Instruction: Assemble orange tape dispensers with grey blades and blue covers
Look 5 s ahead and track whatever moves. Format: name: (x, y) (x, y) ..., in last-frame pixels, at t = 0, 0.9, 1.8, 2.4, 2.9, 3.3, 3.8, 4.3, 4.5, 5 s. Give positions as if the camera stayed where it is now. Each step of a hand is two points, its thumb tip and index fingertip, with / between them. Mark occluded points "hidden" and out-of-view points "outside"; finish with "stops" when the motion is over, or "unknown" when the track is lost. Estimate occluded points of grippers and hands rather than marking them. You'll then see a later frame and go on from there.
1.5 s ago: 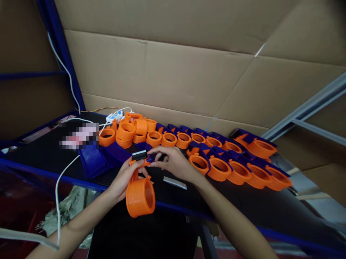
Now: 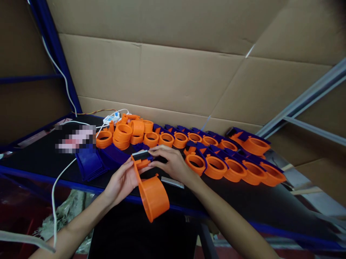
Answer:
orange tape dispenser body: (151, 193) (128, 189) (123, 193) (126, 188) (150, 189) (153, 184) (155, 186) (155, 185) (156, 187) (152, 188)
large blue dispenser cover: hidden hidden hidden (151, 136) (161, 159) (157, 167) (159, 167) (159, 167) (159, 167) (156, 173)
small blue side cap: (151, 156) hidden hidden hidden (131, 164) (128, 163) (130, 166) (130, 166) (132, 166) (130, 175)
left hand: (135, 160)/(144, 153) (124, 156)/(141, 153) (119, 160)/(124, 150) (117, 155)/(132, 149) (134, 162)/(136, 147) (132, 161)/(132, 152) (131, 161)/(132, 153) (131, 161)/(132, 154) (133, 161)/(133, 153) (140, 175)/(132, 155)
right hand: (150, 164)/(148, 155) (141, 176)/(145, 180) (128, 165)/(127, 170) (159, 143)/(163, 139) (158, 175)/(159, 154) (157, 182)/(155, 157) (159, 178)/(155, 158) (159, 176)/(155, 157) (159, 175)/(155, 157) (160, 181)/(156, 166)

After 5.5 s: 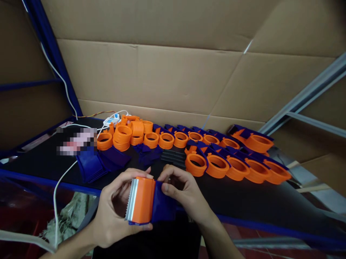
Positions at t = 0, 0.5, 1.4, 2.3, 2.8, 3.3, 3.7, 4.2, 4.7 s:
orange tape dispenser body: (143, 201) (144, 198) (173, 192) (229, 137) (226, 137) (232, 138) stops
large blue dispenser cover: (164, 202) (164, 200) (167, 172) (225, 128) (219, 127) (224, 129) stops
small blue side cap: (138, 223) (138, 219) (142, 172) hidden hidden hidden hidden hidden hidden
left hand: (152, 225)/(145, 177) (152, 221)/(146, 175) (140, 173)/(138, 157) (142, 168)/(151, 169) (143, 170)/(152, 171) stops
right hand: (160, 184)/(160, 182) (161, 181)/(161, 180) (183, 185)/(174, 170) (232, 129)/(236, 128) (219, 130)/(216, 124) (166, 166)/(160, 160) (166, 160)/(162, 157) (187, 167)/(181, 151) (151, 135)/(146, 124)

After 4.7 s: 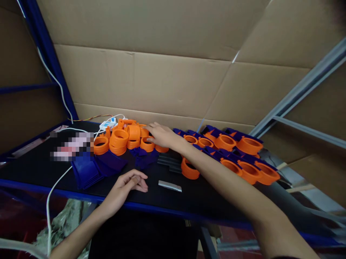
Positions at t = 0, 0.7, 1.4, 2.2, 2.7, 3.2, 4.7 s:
orange tape dispenser body: (144, 130) (149, 114) (130, 196) (132, 211) (132, 214) (132, 209) (139, 210)
grey serrated blade: hidden hidden hidden (162, 175) (152, 172) (145, 167) (139, 167)
left hand: (141, 174)/(148, 177) (140, 174)/(147, 175) (132, 170)/(134, 165) (143, 174)/(145, 173) (145, 177)/(147, 175) (142, 174)/(144, 170) (143, 174)/(143, 169)
right hand: (148, 139)/(143, 128) (154, 120)/(150, 115) (172, 192)/(166, 184) (167, 178)/(168, 178) (159, 174)/(160, 175) (160, 166)/(157, 164) (150, 174)/(142, 164)

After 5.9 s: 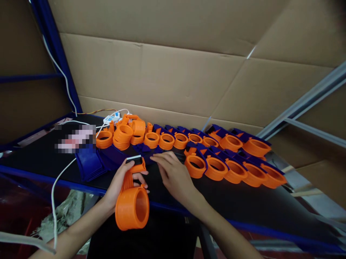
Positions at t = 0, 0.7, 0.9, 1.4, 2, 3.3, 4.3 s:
orange tape dispenser body: hidden (131, 202) (131, 202) (132, 202) (132, 202) (135, 212) (149, 206)
grey serrated blade: hidden (132, 158) (132, 158) (134, 158) (134, 158) (139, 164) hidden
black roller: hidden (135, 161) (136, 161) (137, 162) (137, 162) (139, 169) (137, 166)
small blue side cap: hidden hidden hidden hidden hidden (149, 172) (149, 163)
right hand: (160, 167)/(147, 160) (155, 175)/(143, 174) (158, 175)/(145, 172) (158, 173)/(147, 168) (156, 173)/(152, 164) (150, 177)/(147, 166) (159, 177)/(153, 170)

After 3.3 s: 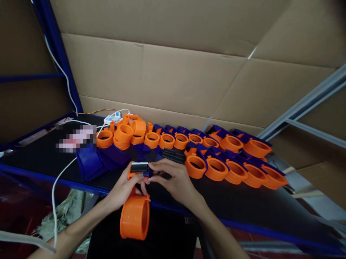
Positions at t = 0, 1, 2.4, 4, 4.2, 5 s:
orange tape dispenser body: (135, 211) (149, 205) (133, 211) (144, 194) stops
grey serrated blade: (140, 163) hidden (131, 167) hidden hidden hidden
small blue side cap: (150, 171) (150, 163) (123, 178) (125, 169) stops
large blue dispenser cover: (115, 156) (115, 156) (116, 158) hidden (151, 172) hidden
left hand: (145, 172)/(143, 168) (136, 173)/(143, 157) (125, 177)/(145, 171) (125, 162)/(133, 151) (124, 160)/(133, 150) (127, 160)/(134, 149)
right hand: (151, 176)/(148, 166) (159, 176)/(153, 169) (130, 164)/(124, 161) unknown

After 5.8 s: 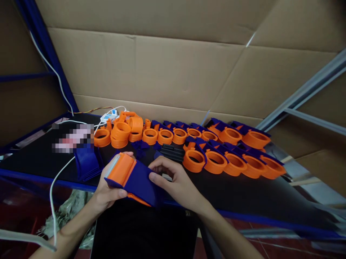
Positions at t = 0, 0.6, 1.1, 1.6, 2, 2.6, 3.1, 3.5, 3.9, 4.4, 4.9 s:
orange tape dispenser body: (125, 178) (128, 187) (136, 184) (180, 164) (214, 129) stops
grey serrated blade: (112, 166) (116, 184) (126, 181) hidden hidden hidden hidden hidden hidden hidden hidden
small blue side cap: (114, 184) (122, 206) (131, 200) (157, 145) hidden hidden hidden hidden hidden hidden hidden
large blue dispenser cover: (143, 184) (147, 192) (155, 190) (180, 148) (211, 119) (205, 119) (208, 120) stops
orange tape dispenser body: (150, 136) (150, 136) (150, 136) (150, 136) (150, 136) (150, 136) (148, 134) (150, 122) (138, 186) (139, 200) (140, 204)
left hand: (124, 188)/(124, 153) (133, 213)/(136, 167) (142, 204)/(140, 162) (135, 166)/(138, 151) (142, 169)/(153, 164) (145, 168)/(153, 170) (146, 168)/(153, 172) (146, 168)/(153, 171) (131, 158)/(141, 149) (147, 167)/(150, 161) (150, 170)/(153, 164)
right hand: (149, 175)/(149, 172) (151, 175)/(154, 177) (155, 174)/(161, 177) (189, 153)/(184, 143) (216, 121)/(217, 118) (201, 120)/(202, 115) (151, 135)/(150, 133) (156, 124)/(155, 121) (155, 205)/(154, 202) (175, 180)/(170, 180) (172, 171)/(172, 173)

